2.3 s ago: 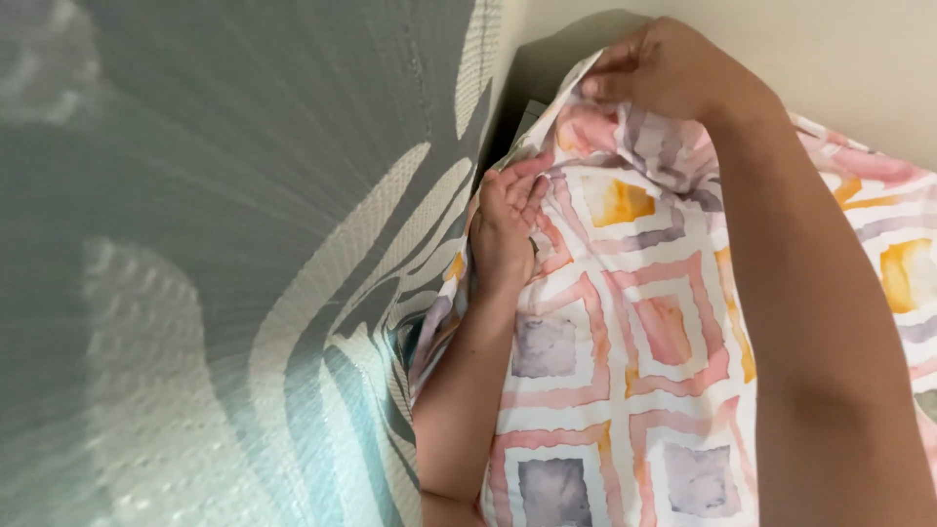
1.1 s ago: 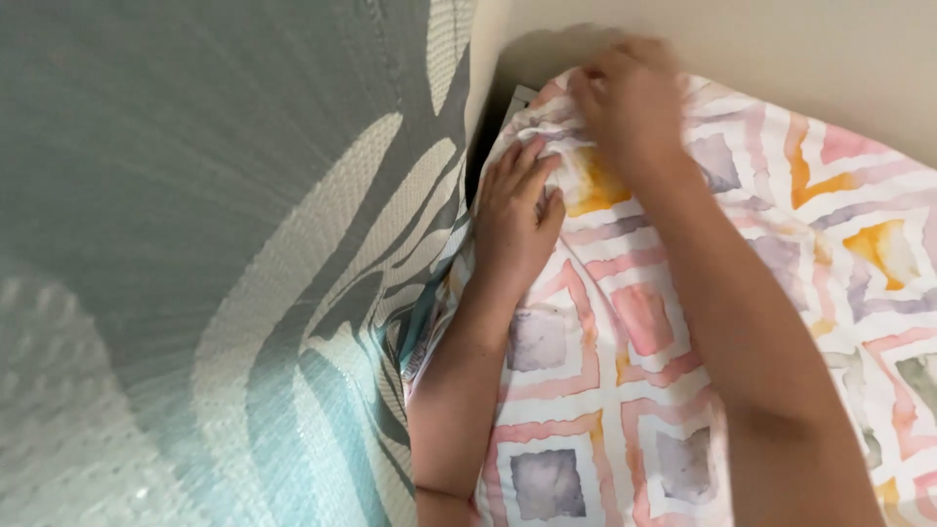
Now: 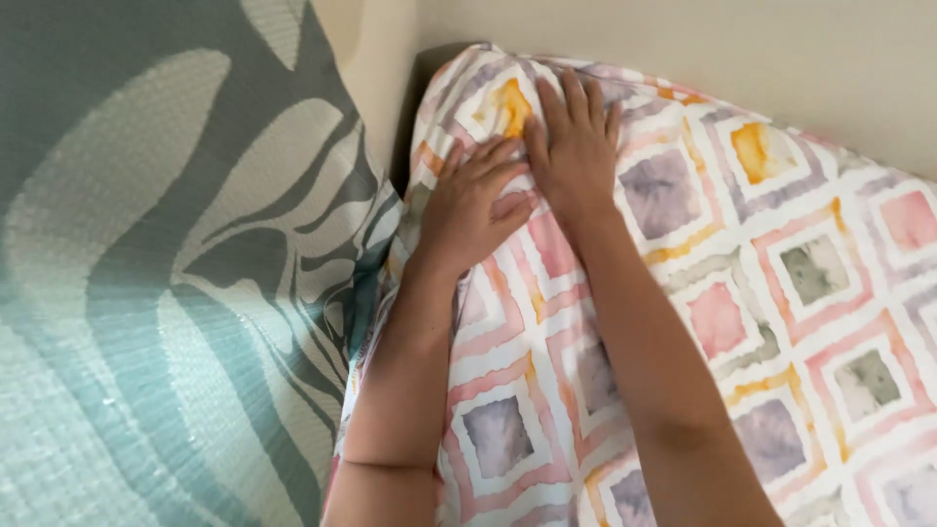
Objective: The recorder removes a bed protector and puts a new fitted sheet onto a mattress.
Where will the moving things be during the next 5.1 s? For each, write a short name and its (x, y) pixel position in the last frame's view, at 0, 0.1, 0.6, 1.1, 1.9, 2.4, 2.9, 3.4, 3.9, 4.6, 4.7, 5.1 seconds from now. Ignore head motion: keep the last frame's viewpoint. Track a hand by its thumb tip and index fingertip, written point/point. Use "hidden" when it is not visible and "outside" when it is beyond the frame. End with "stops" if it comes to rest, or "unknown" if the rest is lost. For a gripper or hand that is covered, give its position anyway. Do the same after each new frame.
pastel diamond-patterned fitted sheet: (703, 315) (708, 324) (729, 363) (729, 451) outside outside outside outside outside (837, 430) stops
left hand: (533, 206)/(526, 165) (533, 202)/(527, 160) (537, 172)/(531, 130) (454, 351)/(454, 326) (444, 498)/(456, 469) (442, 526)/(442, 514) outside outside outside outside outside outside
right hand: (534, 121)/(544, 79) (544, 176)/(556, 133) (540, 205)/(554, 170) (490, 380)/(506, 334) outside outside outside outside outside outside outside outside

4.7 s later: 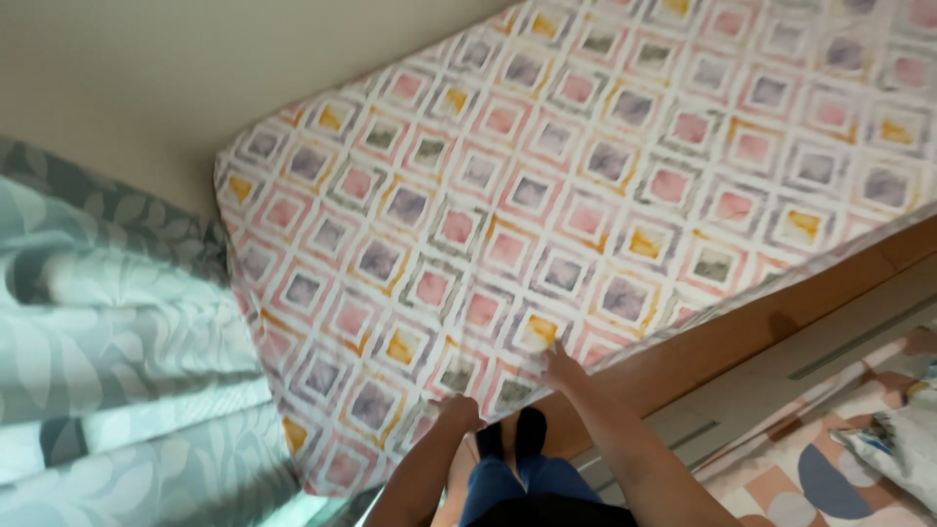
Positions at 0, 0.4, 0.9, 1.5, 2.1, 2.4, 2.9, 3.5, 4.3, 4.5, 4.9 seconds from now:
pastel diamond-patterned fitted sheet: (564, 183) (564, 183) (564, 183) (564, 183) (564, 183) (564, 183) (564, 183) (564, 183) (564, 183) (666, 56) (670, 35)
left hand: (487, 422)/(476, 406) (513, 354)/(512, 341) (559, 320)/(573, 305) (766, 222)/(759, 210) (863, 167)/(848, 156) (896, 132)/(879, 125) (900, 97)/(875, 96) outside/(915, 89) outside outside outside/(925, 27)
right hand: (533, 373)/(537, 354) (587, 344)/(586, 334) (651, 324)/(649, 316) (822, 257)/(816, 247) outside outside outside outside (918, 45)/(900, 55) (907, 46)/(876, 45) (878, 51)/(850, 35)

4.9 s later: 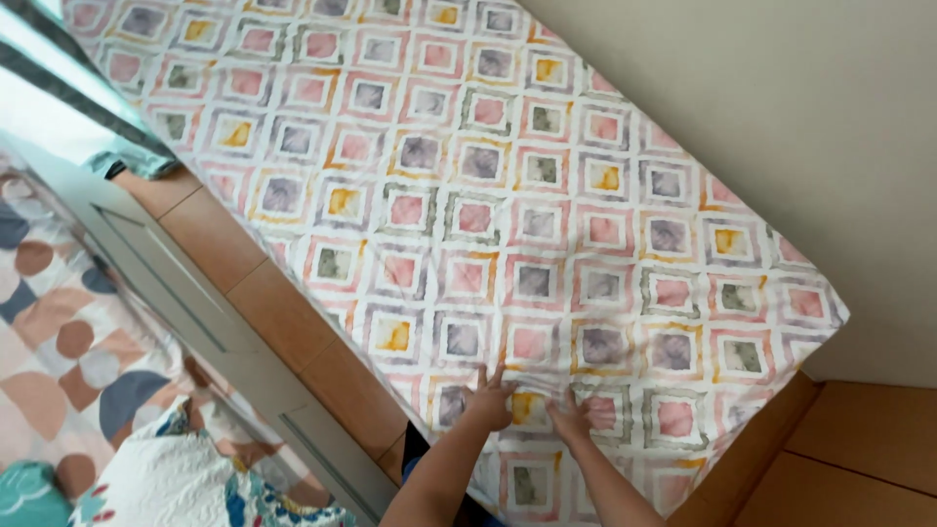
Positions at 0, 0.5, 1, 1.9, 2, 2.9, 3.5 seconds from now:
pastel diamond-patterned fitted sheet: (447, 190) (485, 209) (495, 229) (501, 242) (500, 239) (501, 243) (495, 212)
left hand: (505, 418)/(516, 383) (516, 431)/(521, 399) (564, 502)/(561, 472) (586, 507)/(587, 498) (583, 499)/(580, 493) (572, 495)/(568, 492) (585, 485)/(577, 470)
right hand: (545, 399)/(571, 384) (561, 419)/(567, 398) (593, 417)/(599, 403) (648, 376)/(650, 380) (645, 376)/(647, 380) (652, 382)/(651, 385) (615, 402)/(611, 403)

